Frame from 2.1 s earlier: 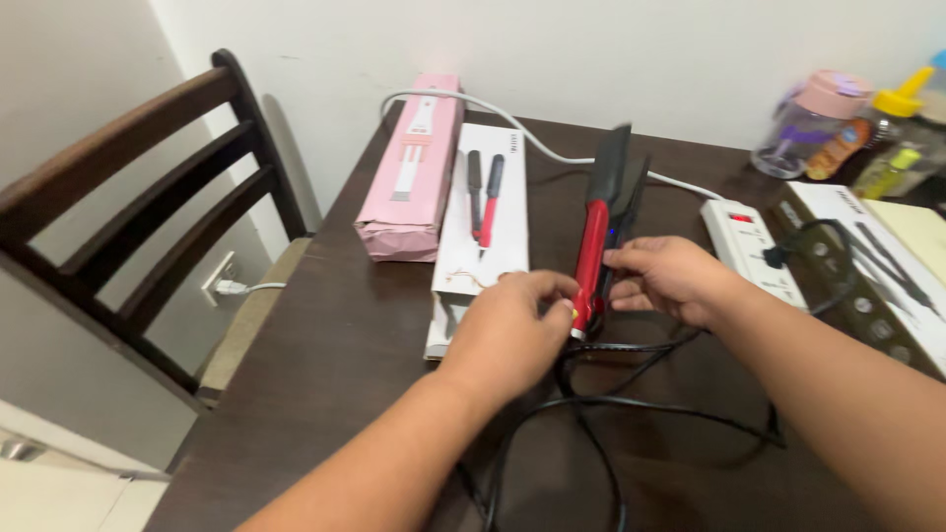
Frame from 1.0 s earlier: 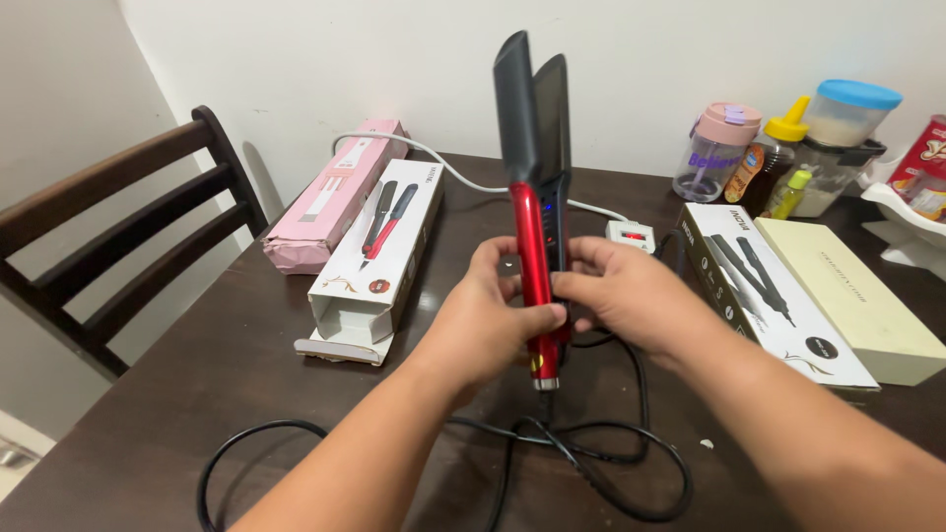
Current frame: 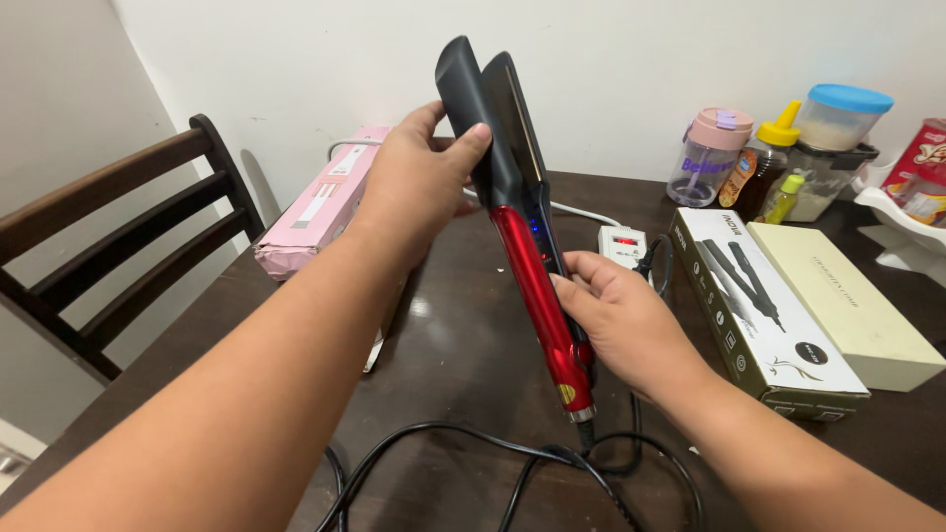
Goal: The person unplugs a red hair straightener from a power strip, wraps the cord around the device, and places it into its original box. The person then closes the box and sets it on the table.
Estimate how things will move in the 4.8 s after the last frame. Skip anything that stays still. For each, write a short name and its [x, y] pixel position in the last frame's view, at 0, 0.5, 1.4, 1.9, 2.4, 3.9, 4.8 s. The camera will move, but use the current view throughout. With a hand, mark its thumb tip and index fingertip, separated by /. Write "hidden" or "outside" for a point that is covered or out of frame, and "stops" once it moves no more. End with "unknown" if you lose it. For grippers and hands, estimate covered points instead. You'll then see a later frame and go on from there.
red and black hair straightener: [522, 233] [520, 240] [530, 244] [534, 228] [533, 225] [592, 252] [577, 244]
left hand: [486, 129]/[458, 105] [470, 101]/[419, 48] [513, 182]/[449, 113] [559, 258]/[535, 245] [561, 262]/[533, 227] [600, 358]/[572, 288] [580, 343]/[577, 281]
right hand: [552, 277]/[530, 276] [553, 281]/[531, 275] [558, 287]/[539, 287] [570, 271]/[551, 264] [550, 270]/[542, 263] [591, 303]/[581, 292] [584, 290]/[587, 278]

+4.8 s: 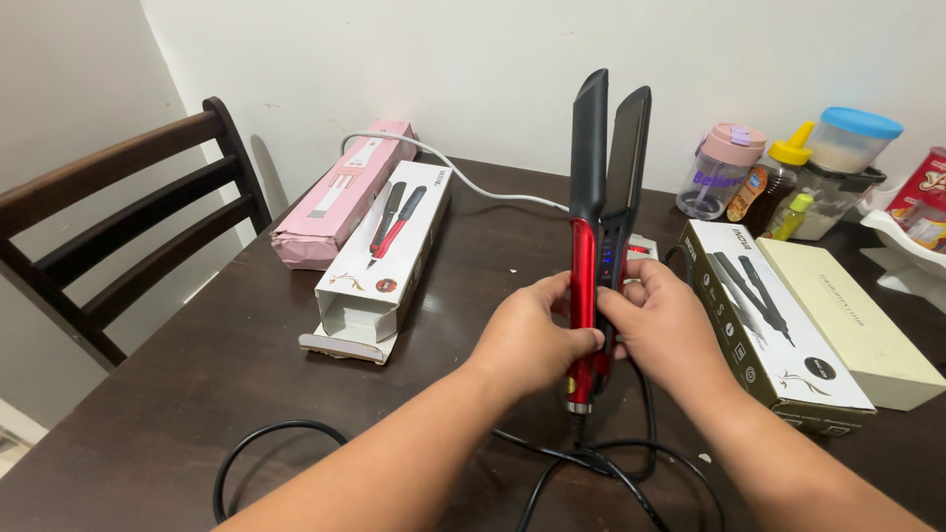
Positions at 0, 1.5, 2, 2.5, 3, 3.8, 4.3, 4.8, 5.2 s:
red and black hair straightener: [596, 244] [575, 253] [570, 256] [565, 245] [567, 245] [575, 254] [546, 281] [554, 270] [556, 269]
left hand: [595, 341]/[593, 281] [564, 279]/[540, 187] [569, 295]/[531, 188] [544, 122]/[560, 150] [548, 107]/[551, 131] [508, 111]/[491, 140] [524, 192]/[423, 143] [521, 168]/[492, 196] [519, 168]/[507, 177]
right hand: [599, 290]/[601, 279] [585, 311]/[582, 270] [574, 307]/[580, 269] [575, 304]/[566, 263] [575, 303]/[572, 258] [603, 289]/[580, 247] [576, 307]/[560, 273] [582, 298]/[563, 267] [582, 295]/[565, 265]

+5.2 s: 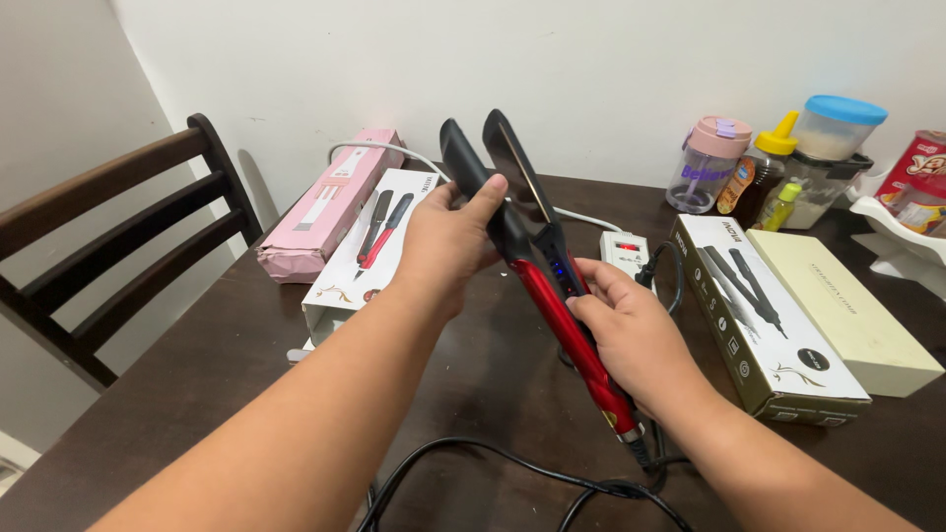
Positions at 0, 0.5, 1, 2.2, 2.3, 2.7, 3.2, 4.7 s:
red and black hair straightener: [544, 275] [538, 278] [545, 271] [556, 243] [559, 237] [556, 237] [558, 244] [567, 243]
left hand: [500, 177]/[490, 185] [484, 150]/[473, 167] [499, 174]/[492, 198] [573, 296]/[529, 227] [575, 297]/[537, 227] [566, 299]/[533, 226] [563, 308]/[531, 231] [569, 306]/[544, 228]

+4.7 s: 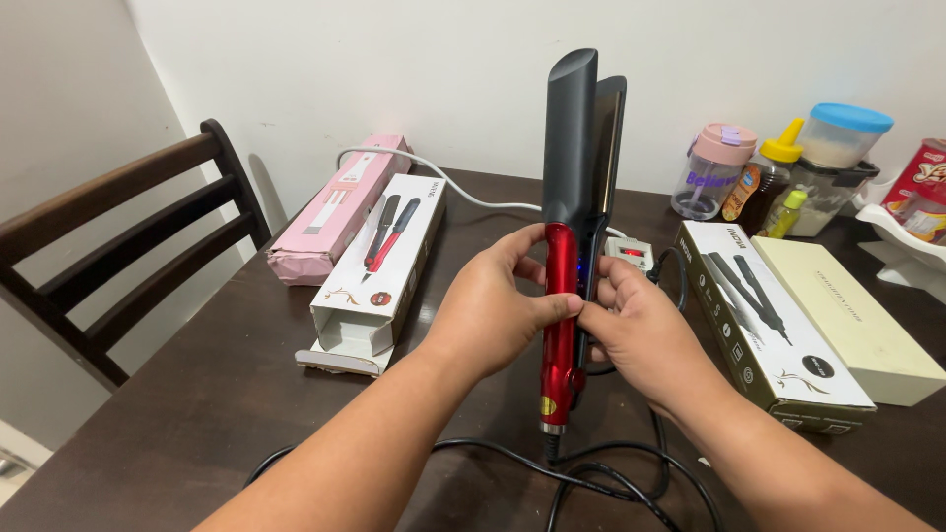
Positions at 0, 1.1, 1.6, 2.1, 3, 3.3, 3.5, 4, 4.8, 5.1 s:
red and black hair straightener: [572, 244] [585, 241] [570, 253] [572, 256] [566, 252] [556, 258] [547, 263] [504, 285] [489, 304] [487, 304]
left hand: [573, 306]/[550, 229] [585, 353]/[565, 261] [572, 185]/[529, 146] [579, 198]/[538, 153] [583, 274]/[563, 227] [565, 299]/[552, 265] [559, 306]/[546, 281] [508, 305]/[513, 302] [495, 320]/[494, 326] [491, 324]/[488, 333]
right hand: [566, 295]/[560, 271] [588, 294]/[577, 269] [579, 309]/[572, 277] [575, 310]/[567, 281] [576, 304]/[564, 272] [566, 305]/[556, 278] [557, 304]/[548, 279] [525, 308]/[511, 286] [505, 321]/[490, 318] [501, 326]/[490, 320]

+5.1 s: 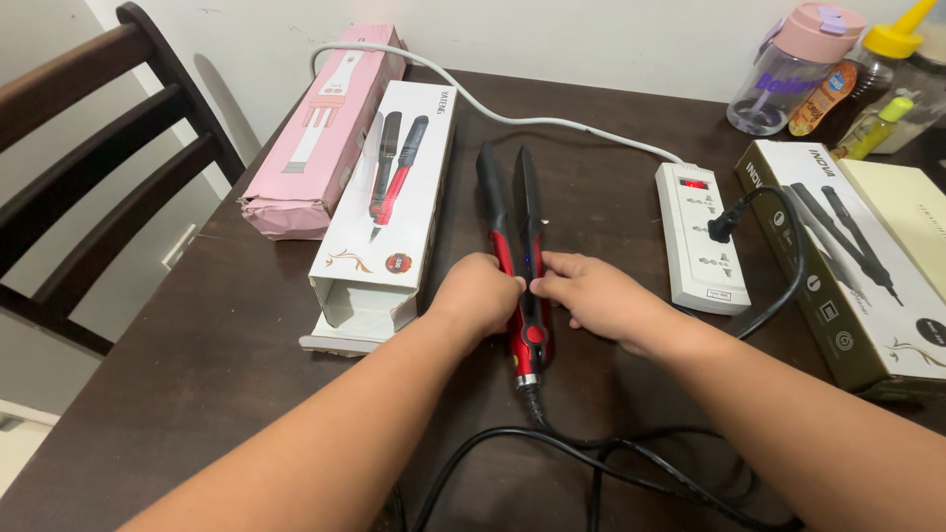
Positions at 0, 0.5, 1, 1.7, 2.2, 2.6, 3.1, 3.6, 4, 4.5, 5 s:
black power cord with plug: [606, 448] [606, 448] [606, 448] [606, 448] [606, 448] [606, 448] [606, 448] [606, 448] [623, 440] [621, 444] [647, 443]
left hand: [521, 282]/[516, 291] [519, 277]/[494, 263] [604, 260]/[575, 221] [709, 239]/[677, 221] [691, 250]/[674, 239] [684, 264]/[671, 253] [676, 272]/[665, 261] [687, 268]/[663, 233] [697, 282]/[658, 218] [705, 294]/[658, 227] [711, 290]/[658, 225]
right hand: [535, 287]/[518, 275] [538, 283]/[531, 266] [621, 262]/[615, 223] [784, 195]/[767, 177] [725, 238]/[702, 184] [705, 241]/[682, 184] [710, 226]/[680, 186] [719, 228]/[706, 185] [696, 229]/[704, 218] [697, 223]/[704, 213] [701, 166]/[707, 162]

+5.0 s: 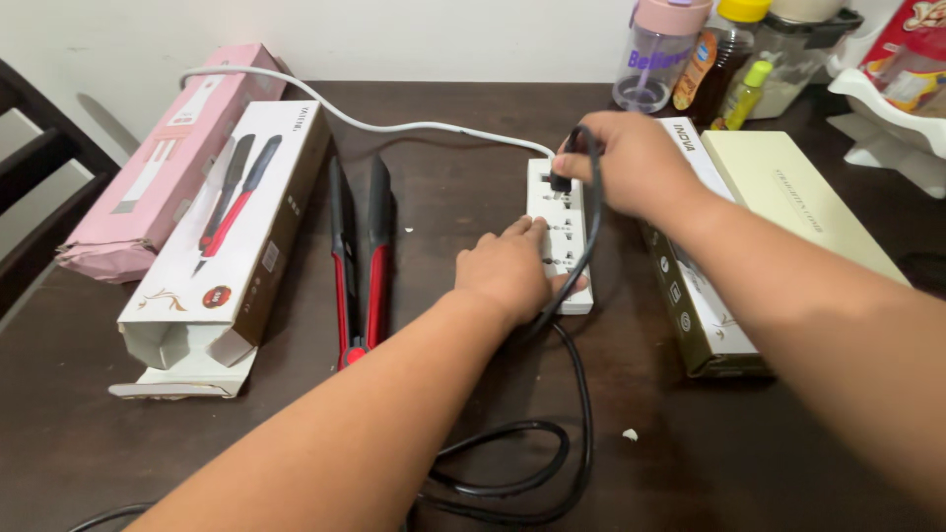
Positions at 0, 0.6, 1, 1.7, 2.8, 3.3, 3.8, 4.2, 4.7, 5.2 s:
red and black hair straightener: [361, 263] [361, 263] [361, 263] [361, 263] [361, 263] [361, 263] [361, 263] [361, 263] [393, 285] [388, 278]
black power cord with plug: [520, 448] [508, 449] [483, 438] [460, 428] [437, 482] [408, 467] [438, 433] [423, 448] [470, 451] [561, 446]
left hand: [583, 284]/[537, 223] [516, 281]/[504, 254] [432, 317]/[428, 295] [344, 418]/[347, 402] [367, 389]/[376, 363] [361, 432]/[387, 427] [354, 329]/[376, 350] [395, 301]/[407, 329] [412, 317]/[364, 290] [442, 331]/[369, 300]
right hand: [550, 162]/[561, 156] [572, 231]/[582, 221] [556, 280]/[577, 284] [594, 354]/[613, 350] [387, 422]/[387, 381] [486, 264]/[489, 277] [680, 230]/[669, 237] [504, 319]/[494, 239] [564, 266]/[529, 241] [653, 268]/[579, 277]

